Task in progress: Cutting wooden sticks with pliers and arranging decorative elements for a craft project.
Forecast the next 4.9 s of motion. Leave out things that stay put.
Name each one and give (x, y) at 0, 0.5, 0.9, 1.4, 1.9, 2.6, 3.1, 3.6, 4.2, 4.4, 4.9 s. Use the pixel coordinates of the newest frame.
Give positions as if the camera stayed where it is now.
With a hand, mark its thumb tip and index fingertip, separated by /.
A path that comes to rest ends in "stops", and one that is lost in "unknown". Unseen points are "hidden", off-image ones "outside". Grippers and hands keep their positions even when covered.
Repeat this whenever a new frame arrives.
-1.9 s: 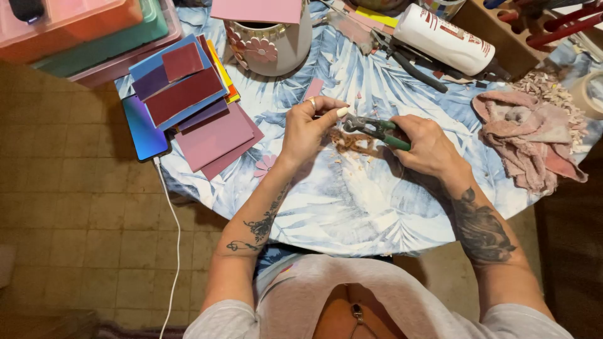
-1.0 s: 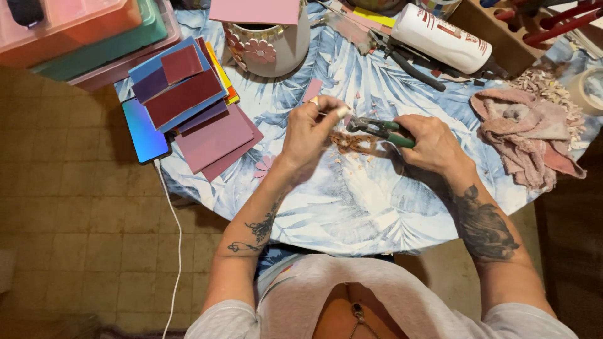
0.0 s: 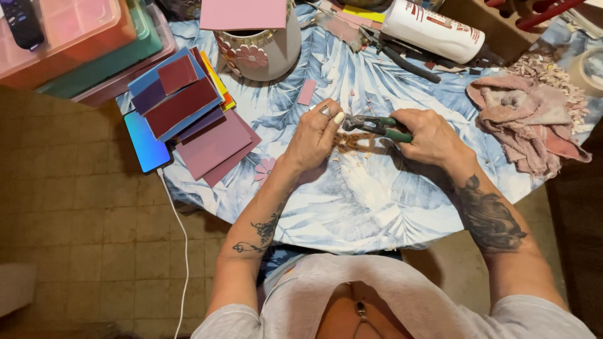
right hand: (392, 136)/(395, 128) (387, 134)/(386, 118) (390, 133)/(389, 120) (388, 132)/(389, 123) (389, 134)/(387, 118) (390, 132)/(393, 126) (391, 135)/(388, 115) (392, 134)/(393, 127) (395, 132)/(399, 127) (394, 131)/(399, 128) (396, 133)/(391, 121)

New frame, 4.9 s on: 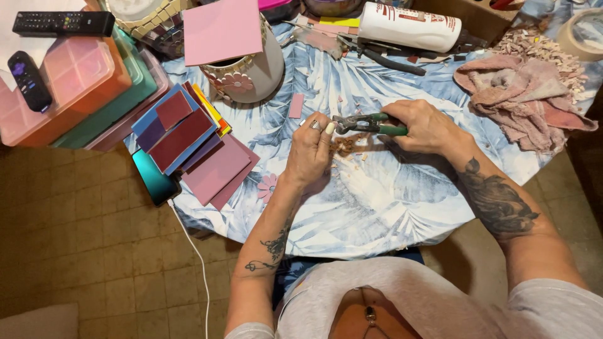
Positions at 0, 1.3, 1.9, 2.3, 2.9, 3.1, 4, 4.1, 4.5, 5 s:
left hand: (330, 124)/(331, 135) (332, 127)/(331, 139) (333, 127)/(333, 139) (332, 128)/(331, 140) (332, 126)/(332, 137) (332, 126)/(332, 137) (329, 127)/(331, 138) (332, 129)/(331, 140) (334, 137)/(331, 145) (326, 142)/(320, 149)
right hand: (387, 131)/(380, 120) (384, 134)/(380, 118) (385, 129)/(381, 118) (383, 130)/(392, 127) (384, 127)/(381, 119) (383, 127)/(379, 117) (385, 129)/(391, 126) (383, 129)/(386, 123) (398, 138)/(391, 123) (389, 136)/(390, 123)

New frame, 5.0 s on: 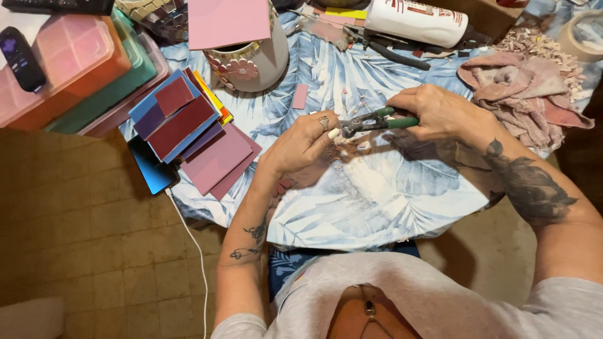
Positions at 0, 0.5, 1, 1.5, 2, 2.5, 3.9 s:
left hand: (335, 130)/(328, 138) (330, 129)/(327, 138) (328, 126)/(325, 135) (323, 125)/(322, 135) (325, 127)/(323, 137) (327, 127)/(325, 137) (323, 123)/(322, 135)
right hand: (394, 128)/(396, 115) (393, 129)/(386, 109) (388, 119)/(384, 109) (385, 120)/(386, 110) (384, 122)/(390, 116) (388, 124)/(387, 110) (384, 109)/(386, 87)

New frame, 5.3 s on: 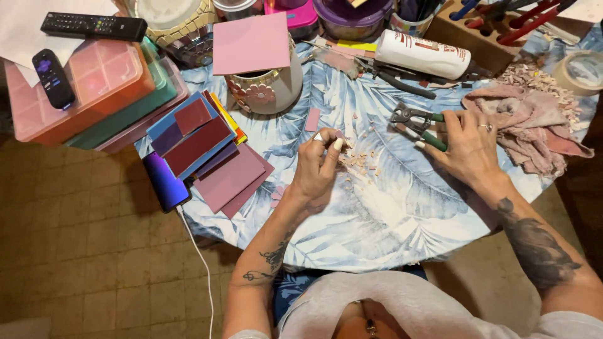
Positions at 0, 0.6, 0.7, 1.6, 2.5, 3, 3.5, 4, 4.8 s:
green-handled tile nippers: (419, 123) (404, 154) (400, 154) (385, 156) (387, 153) (420, 129) stops
small pink tile petal: (338, 137) hidden hidden hidden hidden (340, 164) (330, 213) (298, 194) (292, 193)
left hand: (337, 141)/(342, 145) (355, 156)/(353, 163) (357, 155)/(354, 164) (339, 160)/(337, 166) (341, 157)/(340, 165) (334, 170)/(344, 171) (320, 220)/(324, 215) (248, 208)/(247, 199) (245, 209)/(246, 203)
right hand: (423, 146)/(445, 117) (420, 171)/(411, 146) (417, 171)/(404, 147) (409, 167)/(395, 145) (400, 163)/(397, 145) (413, 147)/(428, 121) (335, 215)/(327, 213) (302, 194)/(299, 189) (291, 194)/(294, 189)

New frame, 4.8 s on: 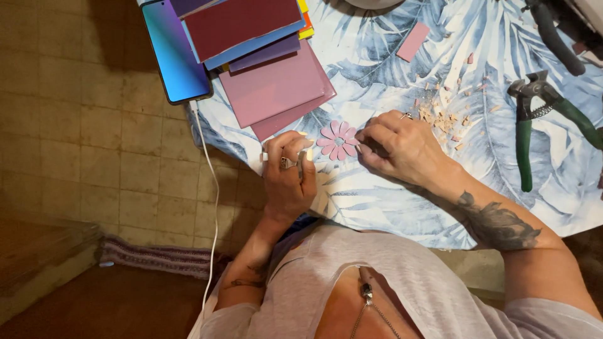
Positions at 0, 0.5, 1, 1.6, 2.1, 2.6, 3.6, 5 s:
left hand: (306, 154)/(308, 145) (304, 154)/(308, 145) (308, 161)/(307, 148) (362, 140)/(429, 138) (392, 254)/(405, 220) (392, 228)/(402, 203) (417, 223)/(442, 218) (392, 231)/(425, 224)
right hand: (359, 146)/(363, 138) (359, 147)/(363, 139) (376, 148)/(376, 132) (392, 222)/(396, 170) (405, 53)/(432, 29) (411, 56)/(415, 47) (562, 19)/outside unknown

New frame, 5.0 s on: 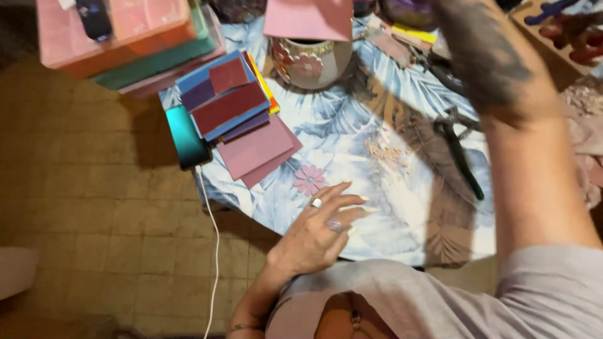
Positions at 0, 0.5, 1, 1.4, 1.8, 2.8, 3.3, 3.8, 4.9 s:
clear plastic cup of tile shards: hidden (390, 192) (403, 199) (411, 200) (417, 205) (416, 193) hidden hidden hidden
white triangular tile shard: hidden hidden hidden hidden hidden (432, 198) (448, 210) (441, 220) (349, 211)
left hand: (345, 227)/(364, 214) (342, 208)/(348, 192) (374, 202)/(387, 189) (387, 218)/(393, 180) (399, 225)/(401, 188) (393, 217)/(385, 202) (345, 6)/(305, 13) outside (352, 224)/(354, 203)

